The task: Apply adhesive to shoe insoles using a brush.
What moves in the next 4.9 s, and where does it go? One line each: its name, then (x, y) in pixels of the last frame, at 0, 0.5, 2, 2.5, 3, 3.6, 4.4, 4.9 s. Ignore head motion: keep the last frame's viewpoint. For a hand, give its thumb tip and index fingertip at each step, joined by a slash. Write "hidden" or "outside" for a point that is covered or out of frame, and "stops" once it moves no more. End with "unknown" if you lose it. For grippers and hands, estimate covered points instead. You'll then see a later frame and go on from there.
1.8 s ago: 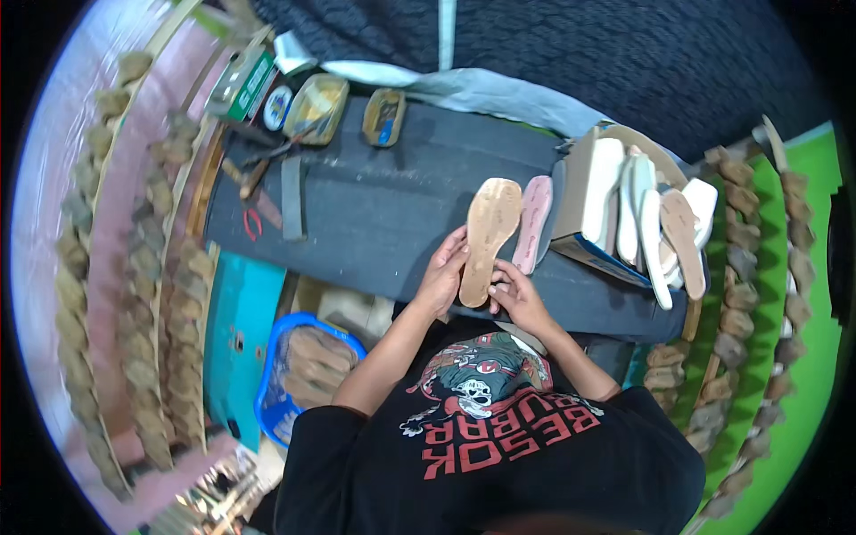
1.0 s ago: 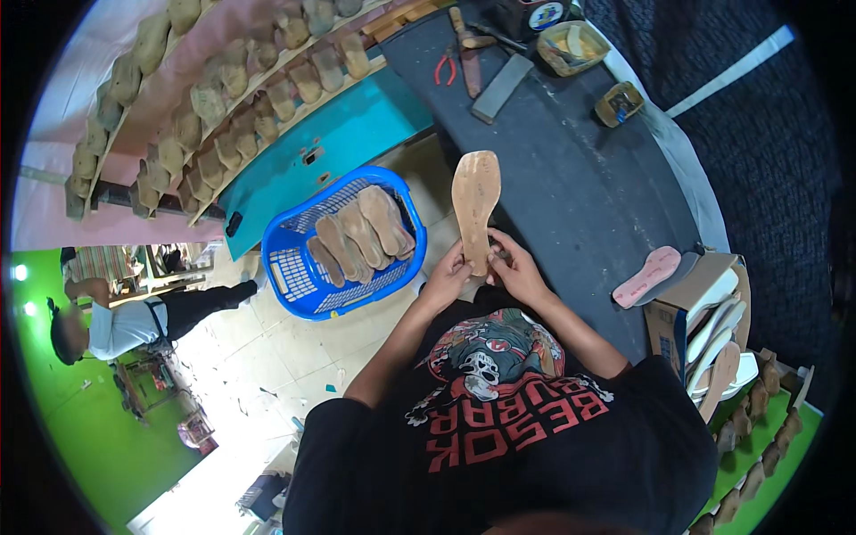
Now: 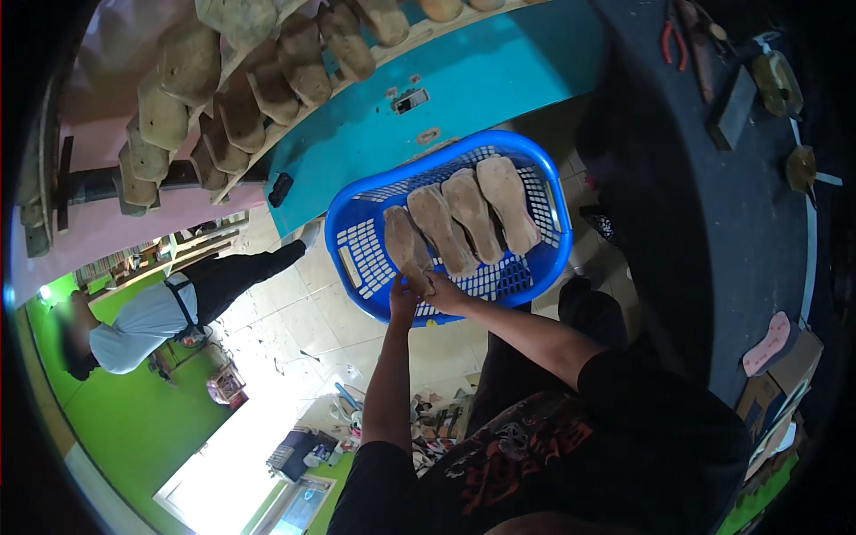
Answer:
pink insole with red lettering: (768, 344) (768, 344) (768, 344) (768, 341) (763, 314) (766, 253) (755, 208) (755, 205)
left hand: (418, 286)/(403, 270) (410, 277)/(402, 265) (718, 332)/(726, 312) (722, 340)/(733, 319) (758, 303)/(759, 275) (763, 250)/(758, 235) (739, 178)/(742, 214) (738, 174)/(742, 211)
right hand: (416, 298)/(413, 278) (412, 293)/(400, 280) (717, 362)/(730, 352) (724, 366)/(738, 355) (717, 359)/(723, 347) (764, 255)/(768, 248) (801, 168)/(801, 166) (814, 175)/(813, 178)

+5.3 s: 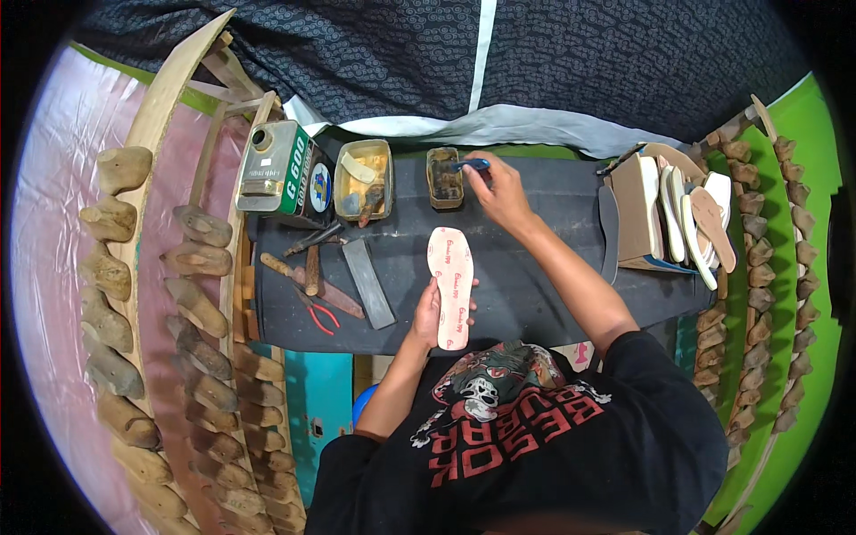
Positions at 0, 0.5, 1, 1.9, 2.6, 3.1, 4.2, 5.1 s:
pink insole with red lettering: (453, 286) (454, 285) (450, 277) (474, 282) (470, 274) (469, 277) (458, 282) (450, 279)
blue-handled brush: (467, 165) (466, 169) (489, 183) (489, 201) (514, 222) (511, 253) (482, 288) (475, 188)
left hand: (431, 276)/(463, 269) (433, 277)/(465, 268) (426, 270)/(461, 258) (451, 267)/(493, 275) (443, 264)/(484, 263) (443, 268)/(483, 267) (434, 274)/(474, 275) (428, 270)/(459, 266)
right hand: (466, 173)/(468, 163) (468, 176)/(468, 161) (494, 177)/(494, 172) (480, 209)/(486, 193) (511, 230)/(514, 216) (507, 259)/(508, 244) (481, 296)/(474, 276) (468, 196)/(474, 181)

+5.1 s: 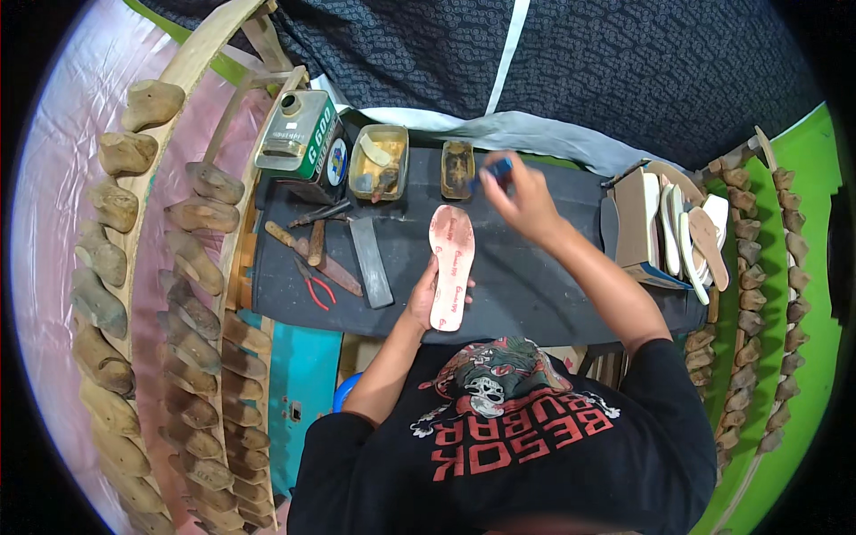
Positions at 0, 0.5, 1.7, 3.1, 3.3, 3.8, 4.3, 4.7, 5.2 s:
pink insole with red lettering: (452, 266) (433, 276) (436, 258) (450, 257) (451, 257) (451, 253) (450, 253) (455, 258) (460, 257)
blue-handled brush: (491, 173) (471, 142) (506, 139) (501, 193) (500, 208) (510, 191) (490, 246) (472, 228) (478, 190)
left hand: (431, 256)/(462, 256) (411, 269)/(443, 266) (412, 253)/(445, 248) (425, 248)/(459, 247) (426, 249)/(462, 248) (427, 245)/(463, 244) (428, 246)/(464, 245) (432, 251)/(466, 251) (436, 253)/(467, 251)
right hand: (482, 181)/(489, 168) (467, 143)/(475, 134) (514, 134)/(513, 131) (507, 183)/(508, 180) (504, 197)/(503, 190) (514, 197)/(516, 183) (487, 252)/(489, 230) (470, 229)/(473, 207) (472, 208)/(475, 188)

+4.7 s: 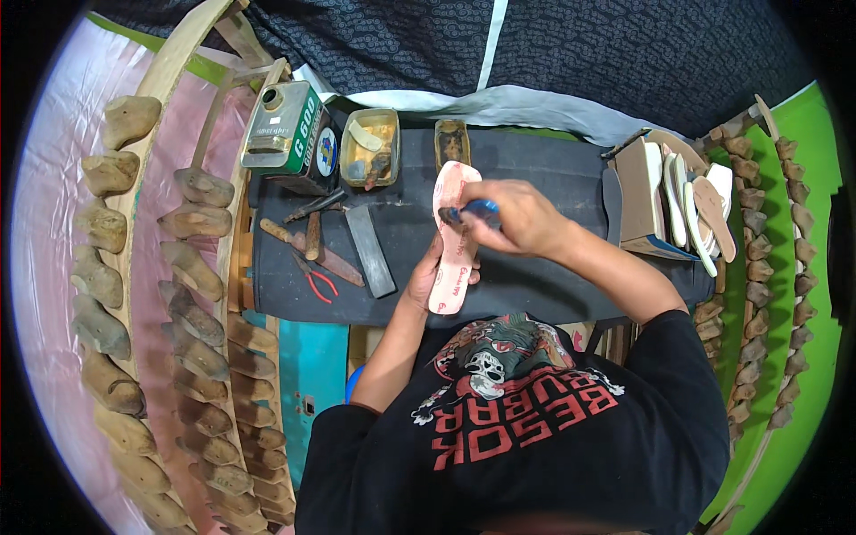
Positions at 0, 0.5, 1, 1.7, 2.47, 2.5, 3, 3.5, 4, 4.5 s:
pink insole with red lettering: (455, 241) (460, 240) (455, 236) (469, 245) (431, 227) (432, 224) (453, 194) (453, 205) (457, 201) (454, 195)
blue-handled brush: (469, 211) (474, 171) (465, 232) (479, 174) (470, 109) (473, 109) (484, 236) (495, 183) (493, 209) (473, 277)
left hand: (431, 236)/(466, 233) (435, 237)/(467, 233) (433, 235)/(457, 221) (448, 246)/(464, 220) (415, 240)/(427, 213) (415, 236)/(427, 210) (428, 199)/(444, 177) (431, 212)/(445, 187) (437, 211)/(448, 184) (430, 203)/(461, 186)
right hand: (468, 213)/(469, 190) (468, 191)/(470, 169) (467, 236)/(461, 212) (475, 179)/(477, 160) (473, 118)/(478, 111) (478, 113)/(481, 108) (483, 230)/(480, 206) (490, 203)/(493, 179) (493, 226)/(490, 204) (477, 281)/(471, 263)

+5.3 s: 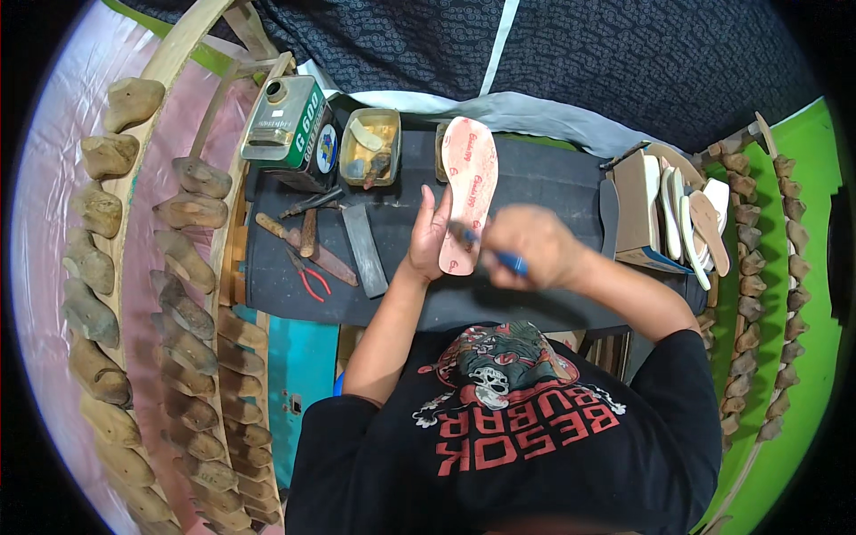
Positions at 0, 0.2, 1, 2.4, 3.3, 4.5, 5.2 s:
pink insole with red lettering: (467, 195) (471, 201) (470, 200) (454, 183) (462, 189) stops
blue-handled brush: (490, 249) (493, 220) (479, 265) (497, 260) (506, 250) (507, 249) (518, 229)
left hand: (423, 186)/(473, 179) (427, 191)/(477, 183) (420, 189)/(476, 178) (430, 179)/(465, 168) (439, 181)/(476, 181) (445, 184)/(482, 182) (446, 184)/(486, 177)
right hand: (489, 250)/(487, 232) (489, 237)/(490, 216) (480, 277)/(478, 256) (498, 269)/(499, 252) (501, 257)/(506, 243) (507, 251)/(510, 233) (512, 234)/(521, 215)

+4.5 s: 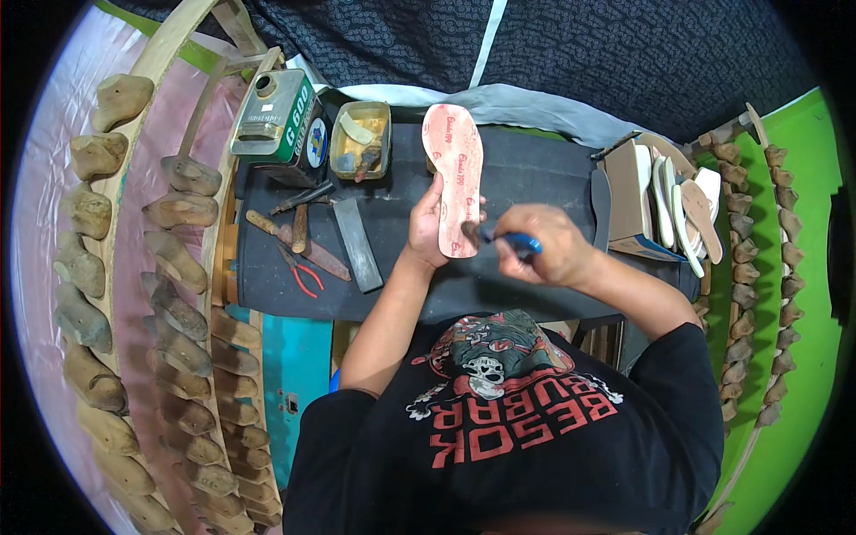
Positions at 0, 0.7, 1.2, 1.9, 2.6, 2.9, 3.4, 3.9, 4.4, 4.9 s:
pink insole with red lettering: (457, 179) (459, 179) (459, 177) (459, 173) (453, 169) (431, 169) (400, 168) (387, 178) (384, 173) (392, 154)
blue-handled brush: (502, 238) (513, 218) (506, 219) (491, 227) (488, 224) (495, 220) (470, 251) (460, 124) (463, 126) (472, 205)
left hand: (437, 175)/(474, 173) (438, 175)/(478, 167) (434, 174)/(474, 171) (435, 176)/(474, 169) (430, 168)/(467, 160) (408, 167)/(446, 156) (374, 175)/(399, 155) (362, 190)/(378, 162) (362, 182)/(376, 158) (361, 160)/(385, 140)
right hand: (502, 240)/(505, 222) (507, 223)/(516, 203) (501, 233)/(508, 216) (487, 246)/(496, 228) (481, 244)/(490, 226) (485, 240)/(494, 219) (471, 255)/(472, 234) (457, 125)/(463, 115) (460, 129)/(465, 119) (465, 206)/(471, 188)

